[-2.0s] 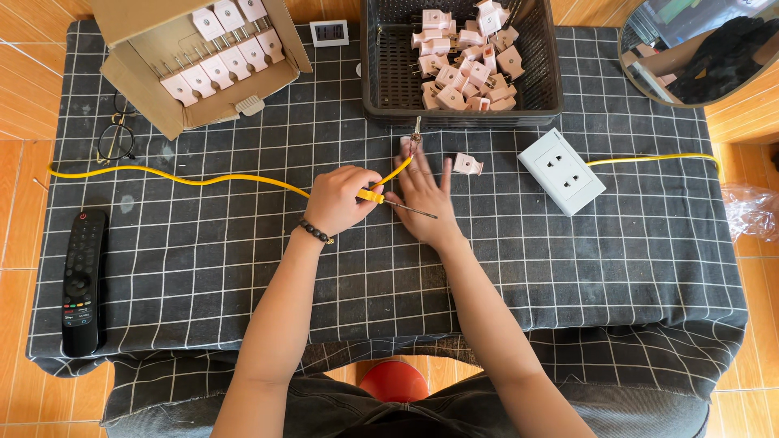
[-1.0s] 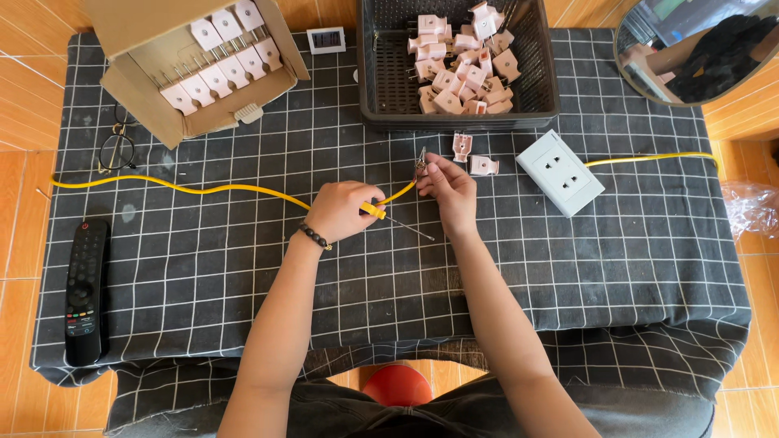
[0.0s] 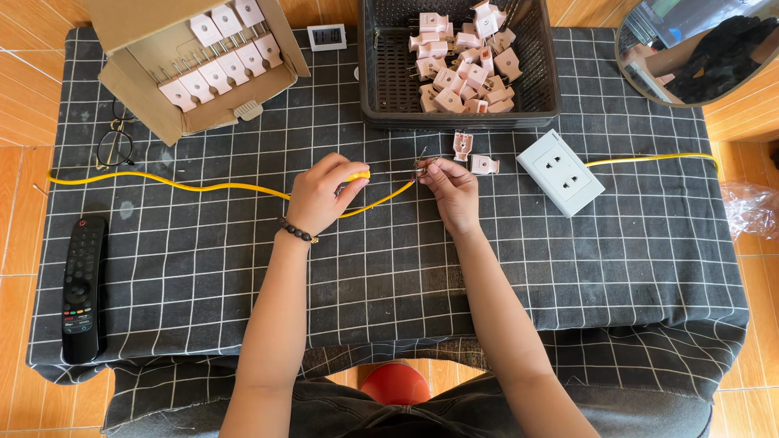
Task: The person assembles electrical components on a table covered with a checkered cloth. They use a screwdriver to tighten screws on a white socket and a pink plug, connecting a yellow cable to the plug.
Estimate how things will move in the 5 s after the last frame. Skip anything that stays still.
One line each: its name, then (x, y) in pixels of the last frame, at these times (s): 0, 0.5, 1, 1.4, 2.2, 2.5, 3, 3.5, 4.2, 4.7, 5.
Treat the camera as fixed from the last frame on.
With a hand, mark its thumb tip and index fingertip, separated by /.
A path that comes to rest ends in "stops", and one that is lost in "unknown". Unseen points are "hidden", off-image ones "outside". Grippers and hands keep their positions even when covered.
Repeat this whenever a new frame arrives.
yellow and blue screwdriver: (363, 175) (362, 178) (365, 174) (363, 181) (379, 197) (379, 199) (381, 203) (364, 179) stops
left hand: (363, 179)/(367, 170) (357, 168)/(360, 170) (368, 180)/(369, 171) (359, 171)/(358, 176) (383, 204)/(383, 199) (384, 205)/(384, 198) (384, 208)/(384, 202) (369, 184)/(366, 176) (365, 182)/(367, 175) (359, 176)/(362, 174) (363, 179)/(369, 165)

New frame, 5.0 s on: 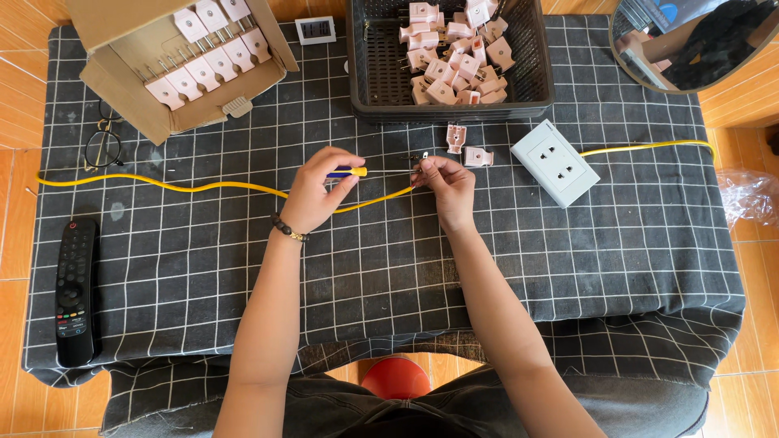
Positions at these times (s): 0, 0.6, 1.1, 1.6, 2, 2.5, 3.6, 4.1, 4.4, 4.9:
yellow and blue screwdriver: (360, 172) (362, 177) (365, 185) (367, 191) (369, 193) (371, 202) (377, 198) (374, 195) (371, 193) (368, 191)
pink plug body half: (478, 157) (478, 157) (478, 157) (478, 157) (478, 157) (478, 157) (478, 157) (471, 160) (446, 169) (396, 187)
left hand: (356, 175)/(362, 161) (360, 173)/(359, 169) (345, 164)/(342, 166) (373, 197)/(373, 189) (374, 197)/(375, 190) (380, 206)/(374, 200) (377, 190)/(386, 188) (370, 187)/(381, 186) stops
right hand: (426, 160)/(423, 161) (426, 160)/(423, 161) (430, 158)/(424, 159) (430, 160)/(423, 161) (434, 165)/(429, 171) (448, 159)/(446, 162) (409, 176)/(400, 169) (462, 171)/(478, 140) (452, 153)/(461, 142) (391, 199)/(384, 180)

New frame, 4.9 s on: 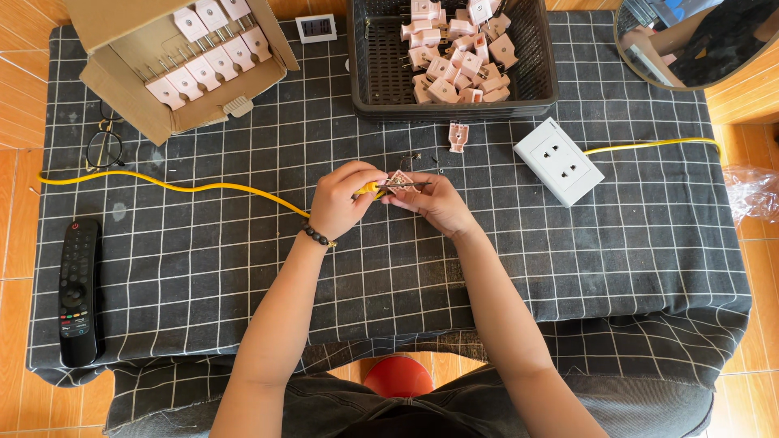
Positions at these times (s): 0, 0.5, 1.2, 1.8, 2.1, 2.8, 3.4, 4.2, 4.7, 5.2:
yellow and blue screwdriver: (371, 187) (380, 193) (373, 183) (386, 179) (386, 179) (384, 180) (388, 181) (389, 179) stops
pink plug body half: (399, 183) (402, 192) (407, 183) (447, 159) (448, 161) (445, 167) stops
left hand: (375, 183)/(385, 179) (379, 186)/(390, 184) (381, 184)/(384, 171) (383, 185)/(386, 174) (382, 184)/(387, 172) (381, 178)/(378, 164) (382, 181)/(382, 160) (383, 184)/(376, 152) (379, 180)/(373, 151) (380, 179)/(392, 167)
right hand: (394, 195)/(387, 177) (392, 196)/(386, 182) (396, 186)/(393, 173) (436, 160)/(439, 148) stops

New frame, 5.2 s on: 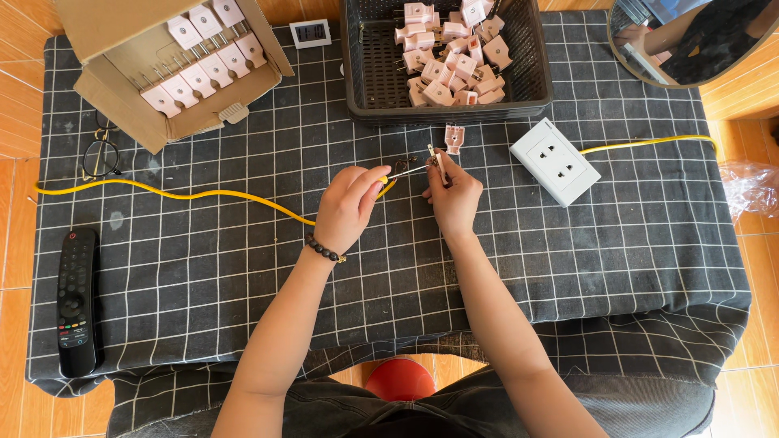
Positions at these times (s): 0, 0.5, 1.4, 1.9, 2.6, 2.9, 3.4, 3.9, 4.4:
yellow and blue screwdriver: (383, 179) (387, 179) (374, 173) (343, 158) (345, 166) (344, 166) (348, 168) stops
left hand: (377, 183)/(389, 171) (377, 183)/(390, 177) (369, 176)/(376, 166) (339, 161)/(340, 146) (343, 173)/(345, 163) (346, 173)/(346, 162) (349, 173)/(349, 163) (351, 170)/(354, 162) (356, 171)/(360, 163)
right hand: (430, 165)/(435, 150) (431, 165)/(436, 150) (427, 165)/(431, 151) (434, 154)/(425, 151) (430, 157)/(419, 155) (433, 156)/(422, 153) (434, 156)/(423, 150) (444, 153)/(432, 147) (430, 158)/(419, 152)

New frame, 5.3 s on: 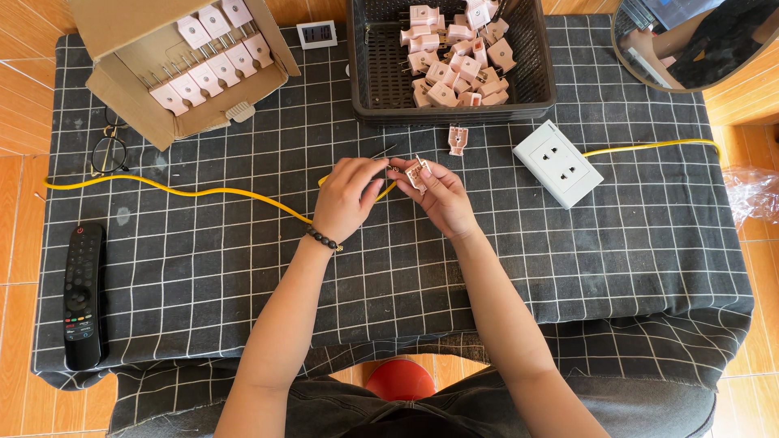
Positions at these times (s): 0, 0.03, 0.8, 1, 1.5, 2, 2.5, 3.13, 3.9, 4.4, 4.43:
yellow and blue screwdriver: (369, 157) (369, 157) (369, 157) (369, 157) (369, 157) (369, 157) (369, 157) (352, 168) (365, 172) (369, 177) (369, 177)
pink plug body half: (417, 175) (418, 175) (415, 177) (409, 183) (404, 187) (405, 188) (402, 192) (421, 173) (431, 164) stops
metal plug prong: (391, 169) (391, 169) (384, 176) (390, 181) (394, 180) (394, 180) (392, 186) (414, 158) (426, 155) stops
left hand: (379, 180)/(388, 164) (377, 178)/(386, 163) (373, 174)/(378, 174) (378, 179)/(385, 180) (382, 183)/(391, 186) (383, 183)/(390, 187) (384, 184)/(390, 187) (349, 183)/(359, 151) (368, 175)/(362, 165) (370, 181)/(365, 174) (370, 181)/(365, 174)
right hand: (423, 168)/(404, 162) (423, 168)/(404, 162) (421, 167)/(403, 167) (417, 169)/(395, 171) (405, 182)/(389, 178) (395, 192)/(387, 186) (394, 195)/(391, 197) (418, 172)/(413, 173) (427, 164)/(427, 160) stops

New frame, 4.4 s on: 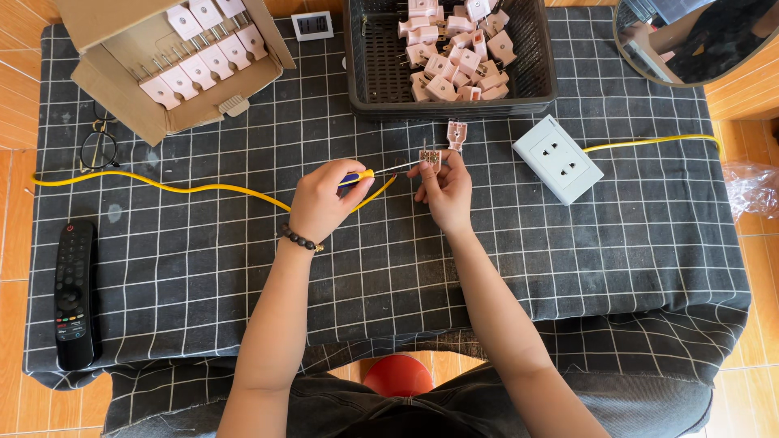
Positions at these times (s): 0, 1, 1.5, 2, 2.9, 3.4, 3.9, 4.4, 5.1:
yellow and blue screwdriver: (368, 174) (367, 172) (368, 174) (371, 178) (378, 174) (375, 171) (350, 162) stops
pink plug body half: (430, 161) (426, 165) (427, 164) (428, 165) (431, 166) (430, 163) (408, 175) (396, 192) (393, 196)
left hand: (369, 177)/(364, 170) (370, 173)/(366, 170) (370, 176)/(367, 160) (359, 167)/(348, 140) (373, 177)/(381, 164) (364, 171)/(368, 161) (356, 173)/(360, 157) (377, 185)/(386, 185) (380, 188)/(386, 190)
right hand: (425, 162)/(427, 156) (420, 170)/(425, 165) (423, 168)/(427, 163) (424, 170)/(427, 163) (423, 170)/(426, 165) (425, 162)/(424, 160) (406, 172)/(396, 178) (386, 196)/(385, 202) (382, 202)/(385, 206)

